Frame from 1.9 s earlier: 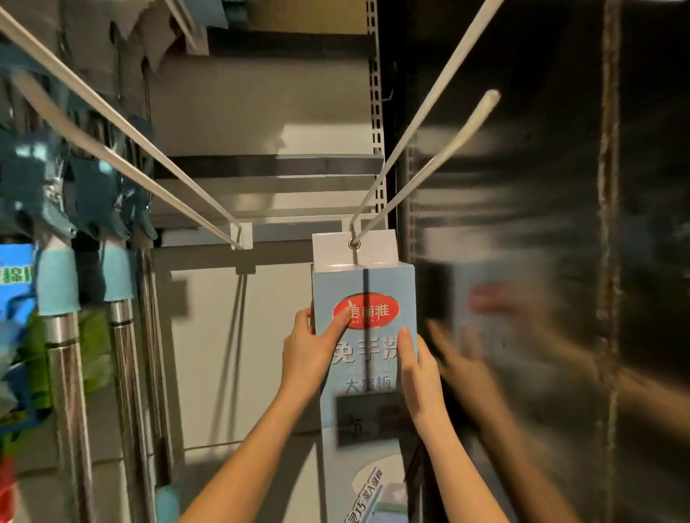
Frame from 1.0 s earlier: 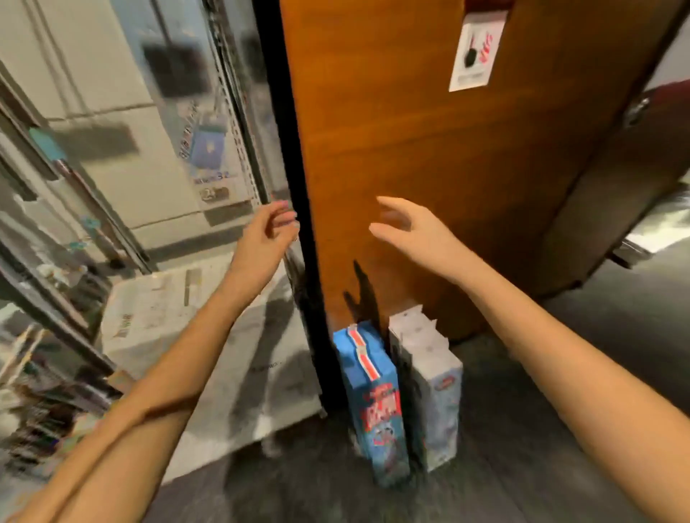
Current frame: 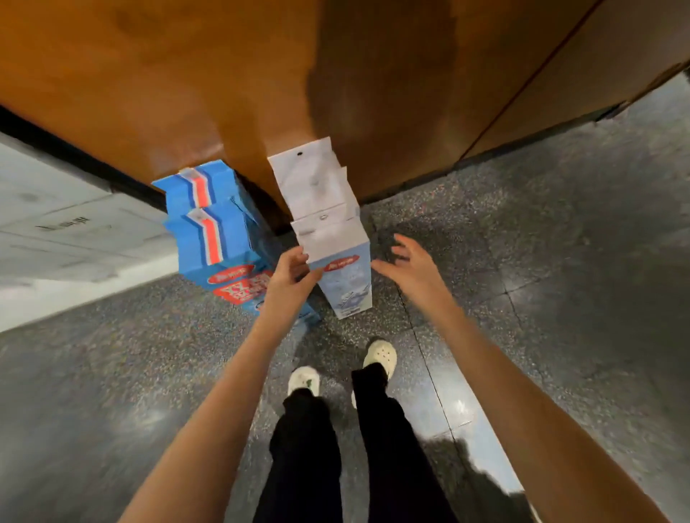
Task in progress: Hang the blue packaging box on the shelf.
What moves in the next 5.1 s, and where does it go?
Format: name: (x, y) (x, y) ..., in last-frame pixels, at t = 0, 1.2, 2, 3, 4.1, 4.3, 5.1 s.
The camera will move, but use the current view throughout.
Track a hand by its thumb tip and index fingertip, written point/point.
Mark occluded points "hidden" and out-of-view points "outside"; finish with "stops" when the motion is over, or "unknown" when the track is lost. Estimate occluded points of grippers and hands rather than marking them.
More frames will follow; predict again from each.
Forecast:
light blue mop box: (343, 270) (361, 236) hidden hidden hidden hidden hidden
left hand: (318, 272)/(308, 254) (326, 235)/(276, 185) unknown
right hand: (373, 260)/(394, 235) (357, 259)/(376, 208) unknown

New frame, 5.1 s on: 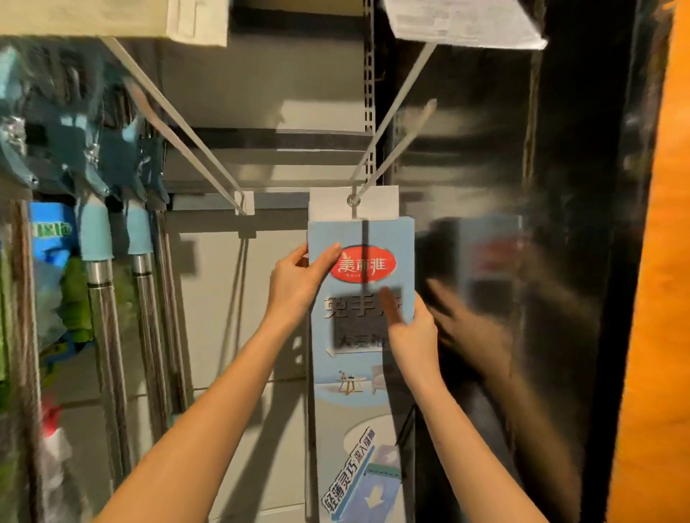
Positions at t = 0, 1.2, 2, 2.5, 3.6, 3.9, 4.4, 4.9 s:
light blue mop box: (361, 367) (320, 360) stops
left hand: (337, 248)/(333, 246) outside/(290, 485) outside outside outside outside outside outside
right hand: (378, 287)/(380, 286) outside/(483, 447) unknown

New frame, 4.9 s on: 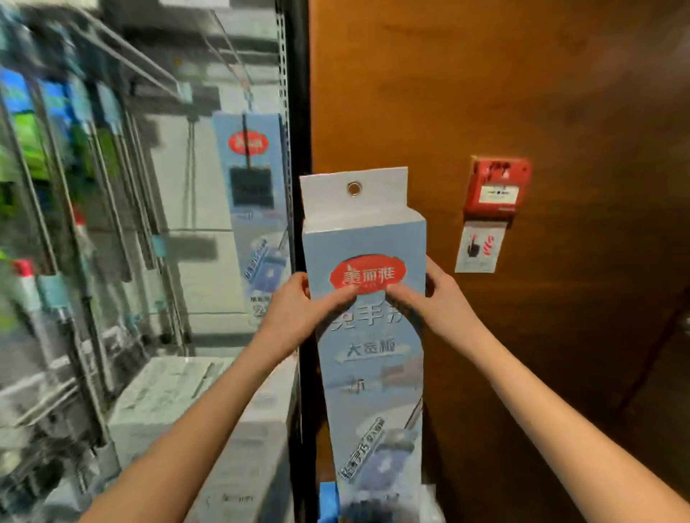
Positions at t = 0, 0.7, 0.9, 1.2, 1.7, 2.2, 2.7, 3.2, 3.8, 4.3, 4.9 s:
light blue mop box: (369, 361) (155, 232) (169, 207) (188, 201) (203, 201) (222, 202) (233, 198) (232, 208) (216, 227) stops
left hand: (353, 292)/(333, 280) (138, 166)/(148, 168) (155, 129)/(167, 136) (173, 127)/(182, 131) (188, 125)/(196, 130) (206, 129)/(212, 140) (228, 143)/(231, 142) (219, 155)/(225, 152) (289, 332)/(299, 306) (404, 463)/(404, 439) (433, 508)/(426, 492)
right hand: (386, 284)/(391, 248) (184, 183)/(201, 166) (191, 141)/(212, 122) (207, 134)/(225, 114) (226, 137)/(242, 118) (238, 140)/(254, 125) (253, 149)/(271, 140) (254, 161)/(274, 144) (328, 358)/(367, 327) (458, 488)/(491, 469) (470, 508)/(488, 496)

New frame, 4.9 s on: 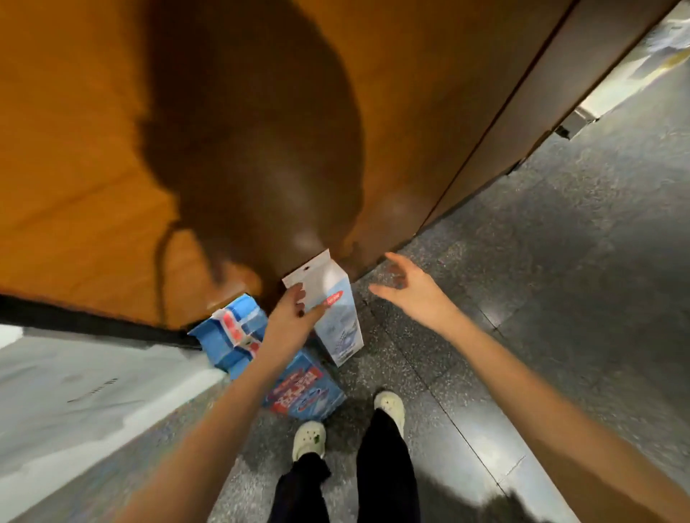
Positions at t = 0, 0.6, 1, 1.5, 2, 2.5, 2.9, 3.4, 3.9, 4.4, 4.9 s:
light blue mop box: (332, 311) (322, 304) (335, 291) (390, 258) (531, 127) hidden hidden hidden hidden hidden hidden
left hand: (326, 302)/(312, 284) (327, 300)/(289, 297) (344, 288)/(315, 278) (408, 236)/(370, 207) unknown
right hand: (370, 283)/(387, 251) (334, 299)/(337, 276) (346, 297)/(344, 272) (406, 247)/(418, 199) unknown

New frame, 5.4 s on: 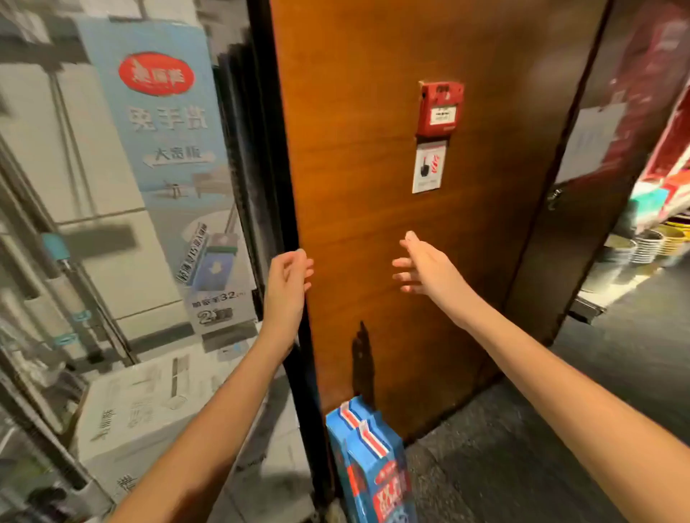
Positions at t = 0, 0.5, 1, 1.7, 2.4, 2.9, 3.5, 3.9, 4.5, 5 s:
bright blue box with red label: (379, 485) (379, 485) (379, 485) (378, 474) (383, 445) (330, 356) (88, 324) outside outside outside
left hand: (301, 252)/(307, 254) (409, 381)/(404, 379) (377, 496)/(363, 492) (383, 489)/(369, 475) (405, 470)/(392, 455) (333, 342)/(276, 325) (22, 285)/outside outside outside outside
right hand: (406, 235)/(396, 241) (482, 376)/(484, 377) (426, 454)/(427, 446) (392, 470)/(384, 442) (404, 435)/(383, 394) (342, 324)/(320, 300) (74, 269)/(70, 210) (1, 141)/outside outside outside

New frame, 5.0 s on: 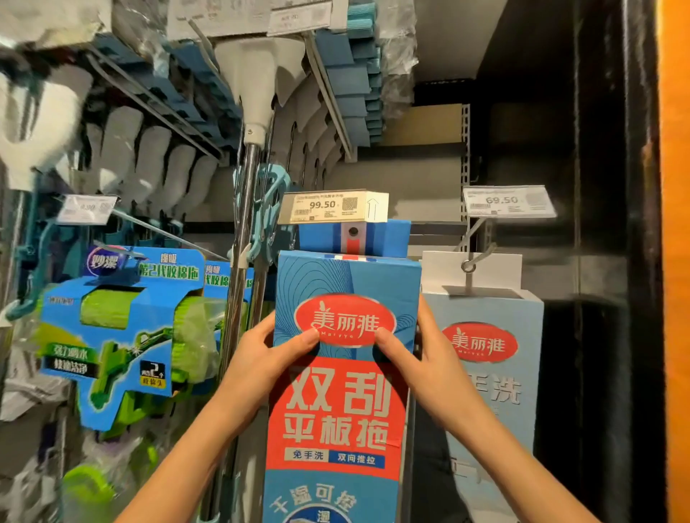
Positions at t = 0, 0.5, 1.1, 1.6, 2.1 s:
bright blue box with red label: (342, 410) (336, 414) (319, 411) (345, 403) (351, 392)
left hand: (328, 337)/(315, 320) (314, 351)/(310, 332) (303, 342)/(295, 327) (331, 342)/(325, 334) (343, 335)/(345, 329)
right hand: (378, 332)/(390, 277) (358, 231)/(361, 235) (351, 224)/(348, 217) (376, 238)/(372, 233) (348, 365)/(365, 333)

